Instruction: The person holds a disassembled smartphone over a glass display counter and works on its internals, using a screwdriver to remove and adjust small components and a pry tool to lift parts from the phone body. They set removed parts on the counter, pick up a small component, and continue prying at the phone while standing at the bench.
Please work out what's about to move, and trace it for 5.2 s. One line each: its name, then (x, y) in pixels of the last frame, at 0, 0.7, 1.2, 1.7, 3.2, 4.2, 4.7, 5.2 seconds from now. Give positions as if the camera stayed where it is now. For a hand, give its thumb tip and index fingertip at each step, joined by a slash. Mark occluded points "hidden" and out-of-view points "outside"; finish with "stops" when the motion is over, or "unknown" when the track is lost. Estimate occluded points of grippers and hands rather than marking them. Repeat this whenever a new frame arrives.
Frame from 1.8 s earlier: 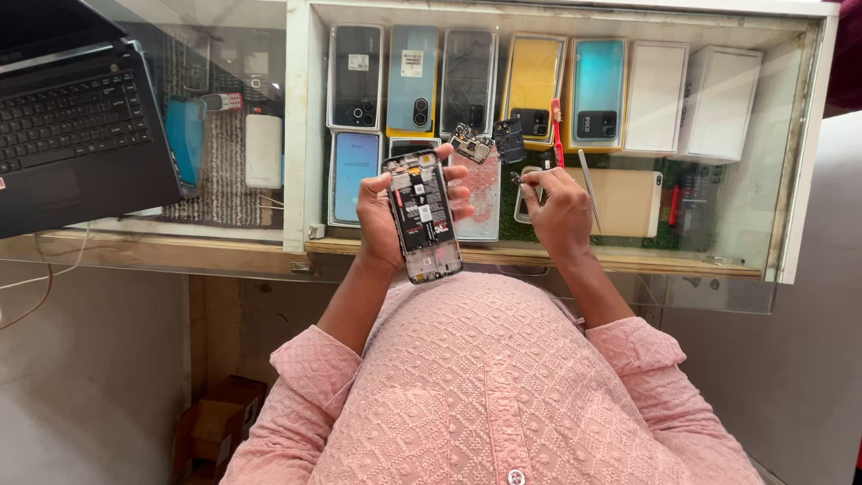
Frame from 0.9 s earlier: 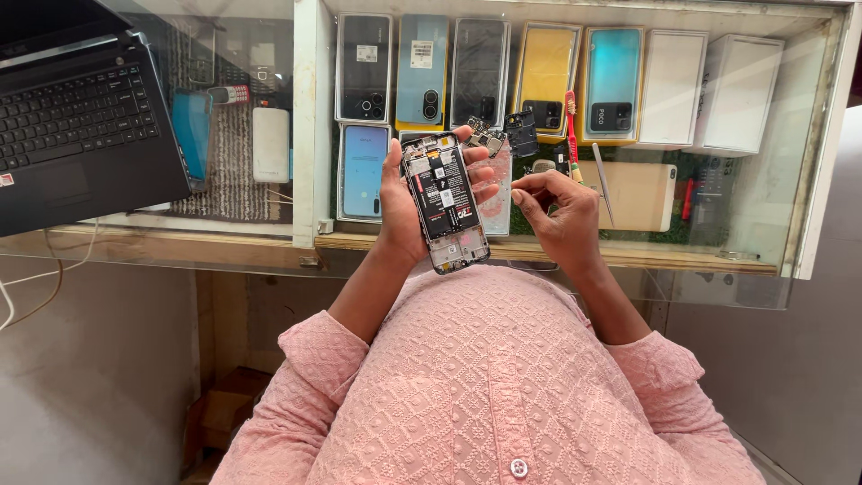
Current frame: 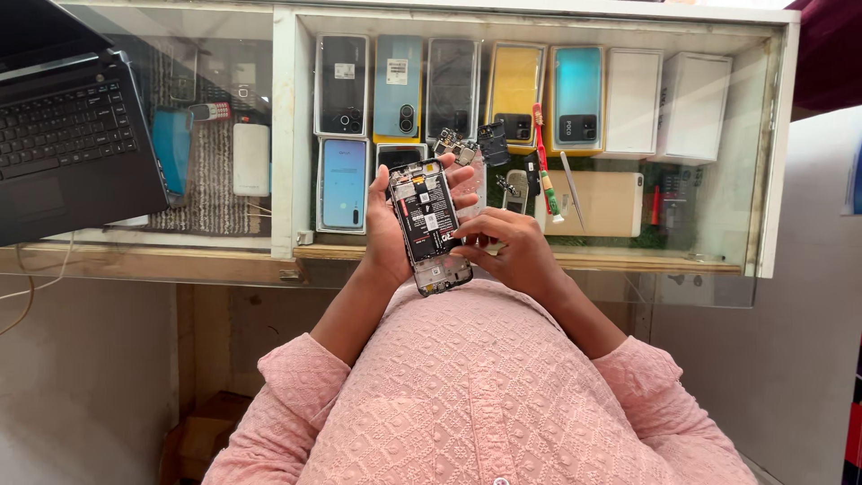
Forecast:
disassembled smartphone: (430, 225) (435, 237) (407, 218) (431, 227) outside outside outside outside
left hand: (379, 163)/(449, 156) (388, 172)/(458, 172) (360, 154)/(429, 151) (403, 153)/(474, 170) (582, 482)/outside outside outside outside
right hand: (453, 252)/(457, 235) (453, 261)/(465, 255) (551, 203)/(555, 198) (548, 224)/(552, 221) outside outside outside outside

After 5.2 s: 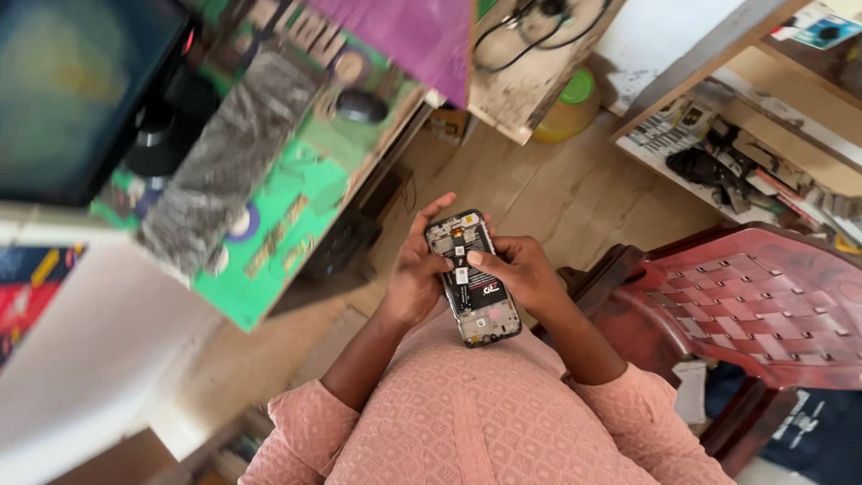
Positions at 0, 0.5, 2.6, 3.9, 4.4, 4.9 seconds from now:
disassembled smartphone: (473, 278) (503, 209) (550, 114) (314, 371) (292, 410) (289, 458)
flat metal pry tool: hidden hidden hidden (252, 289) (181, 390) (169, 468)
left hand: (449, 268)/(451, 194) (510, 163)/(518, 127) (499, 90)/(485, 58) (265, 400)/(244, 357) (244, 455)/(225, 412) outside/(235, 450)
right hand: (473, 256)/(473, 267) (532, 182)/(512, 201) outside (251, 312)/(250, 297) (200, 408)/(186, 399) outside/(185, 482)

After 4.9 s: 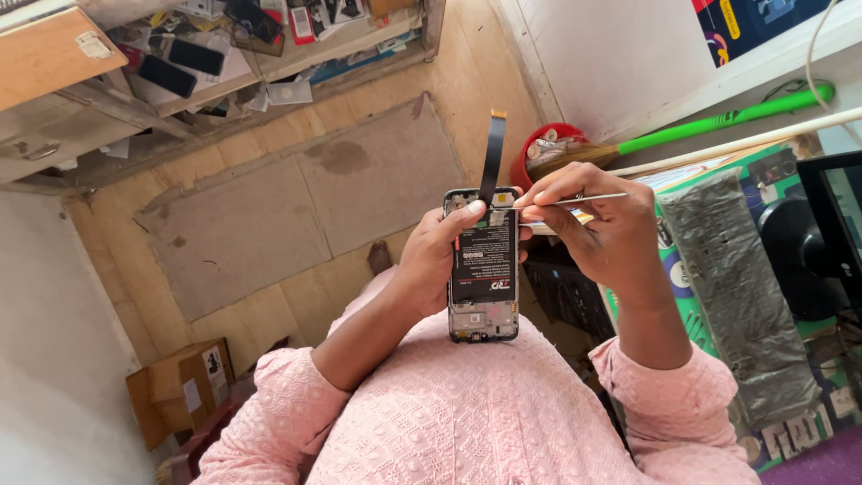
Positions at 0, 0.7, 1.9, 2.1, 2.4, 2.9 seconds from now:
disassembled smartphone: (482, 265) (442, 247) (447, 239) (449, 241) (449, 240) (437, 226)
flat metal pry tool: (568, 201) (495, 144) (489, 133) (486, 109) (479, 107) (487, 117)
left hand: (477, 204)/(512, 209) (448, 197)/(480, 195) (455, 178)/(481, 184) (457, 178)/(485, 179) (456, 175)/(484, 178) (437, 163)/(465, 163)
right hand: (531, 206)/(541, 199) (467, 172)/(479, 164) (469, 164)/(482, 160) (470, 151)/(479, 147) (469, 150)/(475, 142) (463, 148)/(475, 143)

